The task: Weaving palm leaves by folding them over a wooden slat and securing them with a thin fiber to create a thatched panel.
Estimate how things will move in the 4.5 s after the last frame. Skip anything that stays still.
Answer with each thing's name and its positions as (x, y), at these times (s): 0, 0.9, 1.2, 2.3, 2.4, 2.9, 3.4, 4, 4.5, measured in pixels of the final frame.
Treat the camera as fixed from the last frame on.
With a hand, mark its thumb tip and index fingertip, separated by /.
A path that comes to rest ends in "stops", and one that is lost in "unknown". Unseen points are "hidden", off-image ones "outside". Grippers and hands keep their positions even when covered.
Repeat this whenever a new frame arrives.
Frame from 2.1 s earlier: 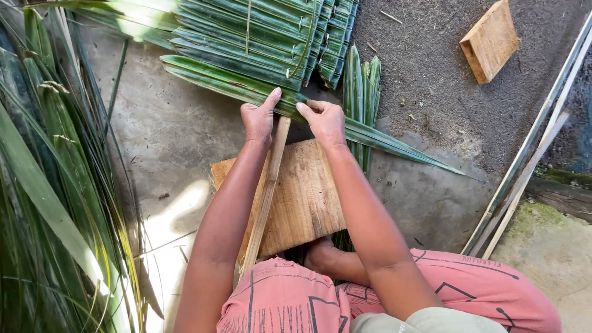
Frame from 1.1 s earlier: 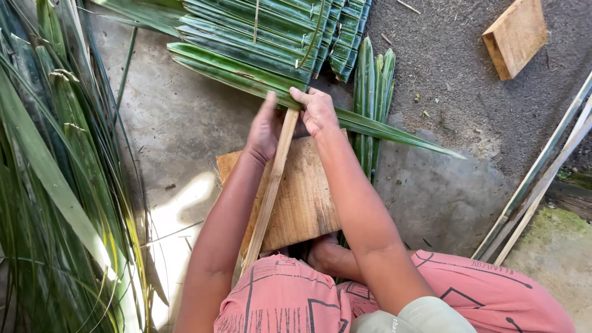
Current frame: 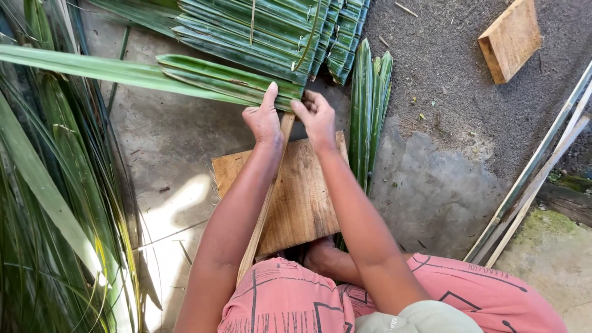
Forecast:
green palm leaf: (231, 83) (232, 83) (231, 83) (237, 76) stops
right hand: (291, 101)/(300, 90) (305, 87)/(304, 78) (302, 85)/(308, 81) (305, 104)/(296, 111) (305, 102)/(295, 109) (315, 94)/(308, 98) (385, 124)/(391, 120) (354, 139)/(379, 132) (379, 120)/(389, 116)

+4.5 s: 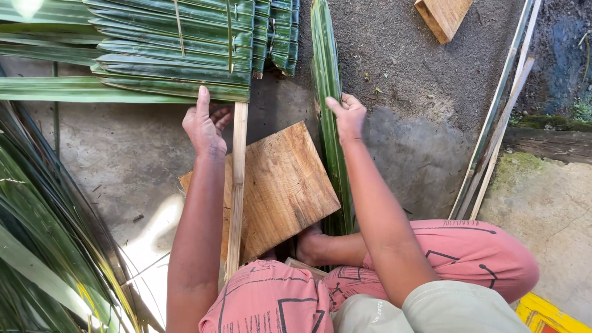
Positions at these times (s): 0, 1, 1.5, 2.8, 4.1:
green palm leaf: (331, 111) (316, 109) (299, 90) (222, 121) (227, 120)
left hand: (201, 89)/(205, 103) (169, 115)/(177, 114) (198, 131)/(211, 133) (163, 109)/(165, 123) (218, 108)/(212, 117)
right hand: (326, 98)/(335, 92) (307, 119)/(320, 108) (310, 79)/(305, 79) (241, 124)/(245, 116) (245, 119)/(251, 104)

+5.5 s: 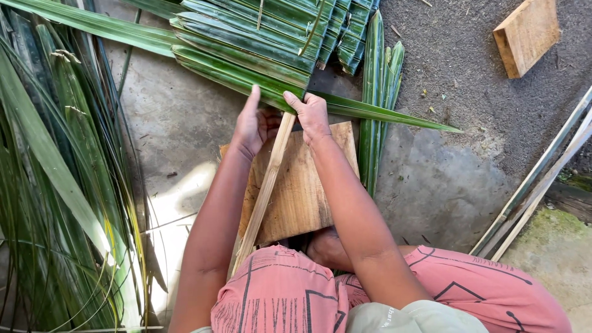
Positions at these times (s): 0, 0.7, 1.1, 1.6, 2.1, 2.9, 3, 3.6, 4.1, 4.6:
green palm leaf: (278, 94) (239, 80) (235, 85) (236, 86) (237, 82) (234, 82) (233, 81) (240, 83) (241, 82) (243, 77)
left hand: (250, 84)/(283, 108) (210, 81)/(216, 90) (269, 85)/(265, 95) (268, 83)/(264, 96) (271, 82)/(266, 90) (268, 82)/(266, 97) (269, 82)/(266, 98) (268, 87)/(267, 99) (275, 82)/(271, 93) (280, 76)/(273, 89)
right hand: (288, 93)/(290, 94) (285, 92)/(289, 91) (287, 98)/(297, 94) (297, 114)/(305, 90) (300, 114)/(307, 77) (291, 78)/(298, 72) (296, 78)/(299, 75) (307, 106)/(302, 125) (309, 101)/(297, 110) (311, 97)/(300, 111)

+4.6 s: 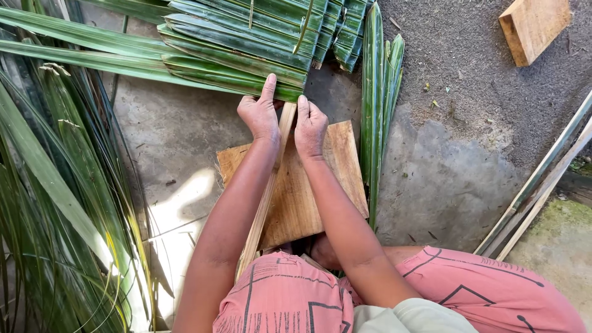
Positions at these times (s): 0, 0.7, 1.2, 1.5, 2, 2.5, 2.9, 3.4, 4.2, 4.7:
green palm leaf: (233, 79) (230, 70) (221, 72) (216, 70) (218, 70) (213, 69) stops
thatched palm leaf panel: (246, 37) (240, 31) (233, 35) (229, 32) (227, 33) (213, 38) (224, 35) (229, 38) (230, 38) (227, 33)
wooden slat: (265, 194) (262, 186) (256, 191) (250, 207) (275, 114) (270, 111) (269, 116) stops
thin green fiber strip: (308, 20) (308, 20) (308, 20) (308, 20) (308, 20) (290, 36) (329, 55) (324, 75) (290, 104) (268, 78)
left hand: (271, 77)/(265, 89) (269, 68)/(263, 84) (271, 60)/(262, 73) (270, 64)/(260, 75) (267, 68)/(263, 71) (263, 65)/(257, 65) (262, 69)/(259, 70) (264, 65)/(264, 71) stops
right hand: (303, 97)/(293, 112) (289, 60)/(290, 66) (281, 67)/(286, 69) (278, 67)/(283, 69) (287, 20)/(286, 4) (228, 25)/(231, 14) (300, 7)/(303, 7) (284, 60)/(284, 60) (280, 63)/(283, 62) (276, 54)/(279, 58)

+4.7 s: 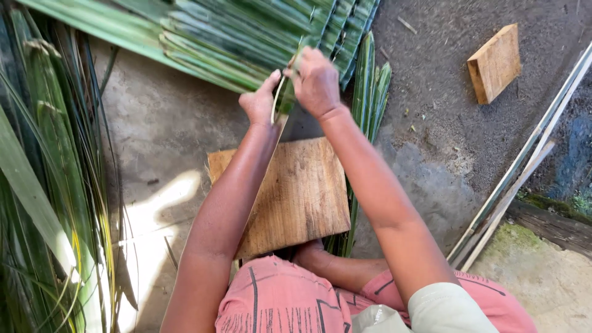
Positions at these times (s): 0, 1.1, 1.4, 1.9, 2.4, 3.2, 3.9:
wooden slat: (280, 128) (254, 193) (256, 194) (256, 195) (257, 197) (260, 197) (282, 129)
thin green fiber strip: (282, 88) (275, 24) (279, 23) (284, 30) (287, 35) (297, 69) (282, 124)
left hand: (273, 74)/(271, 79) (279, 65)/(271, 68) (277, 66)/(273, 69) (275, 68)/(272, 74) (274, 69)/(273, 84) (285, 67)/(274, 82) (278, 76)/(268, 92)
right hand: (290, 67)/(291, 71) (290, 94)/(292, 77) (292, 98)/(289, 107) (290, 81)/(287, 88) (288, 82)/(287, 89) (311, 92)/(310, 99) (273, 168)/(267, 164)

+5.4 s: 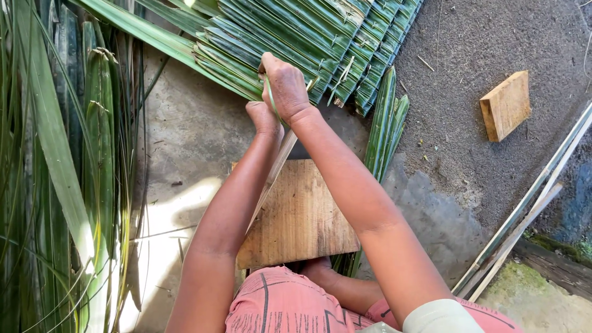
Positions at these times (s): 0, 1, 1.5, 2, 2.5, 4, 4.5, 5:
green palm leaf: (236, 78) (250, 92) (257, 92) stops
green palm leaf: hidden hidden hidden hidden (377, 145) (387, 212) (298, 145) (302, 138)
thatched palm leaf panel: (278, 42) (279, 55) (285, 58) (277, 66) stops
wooden slat: (275, 174) (270, 214) (274, 211) (275, 204) stops
thin green fiber strip: (272, 97) (298, 57) (288, 152) (330, 73) stops
left hand: (269, 83)/(269, 101) (304, 100)/(299, 108) (306, 103)/(296, 113) (290, 105)/(285, 122) (268, 121)/(267, 113) (243, 127)/(248, 124) (264, 119)/(265, 121) (271, 109)/(265, 114)
right hand: (265, 77)/(265, 72) (312, 111)/(306, 129) (300, 181)/(298, 202) (399, 139)/(374, 119) (362, 160)/(386, 157) (396, 221)/(388, 212) (296, 152)/(301, 146) (305, 142)/(313, 136)

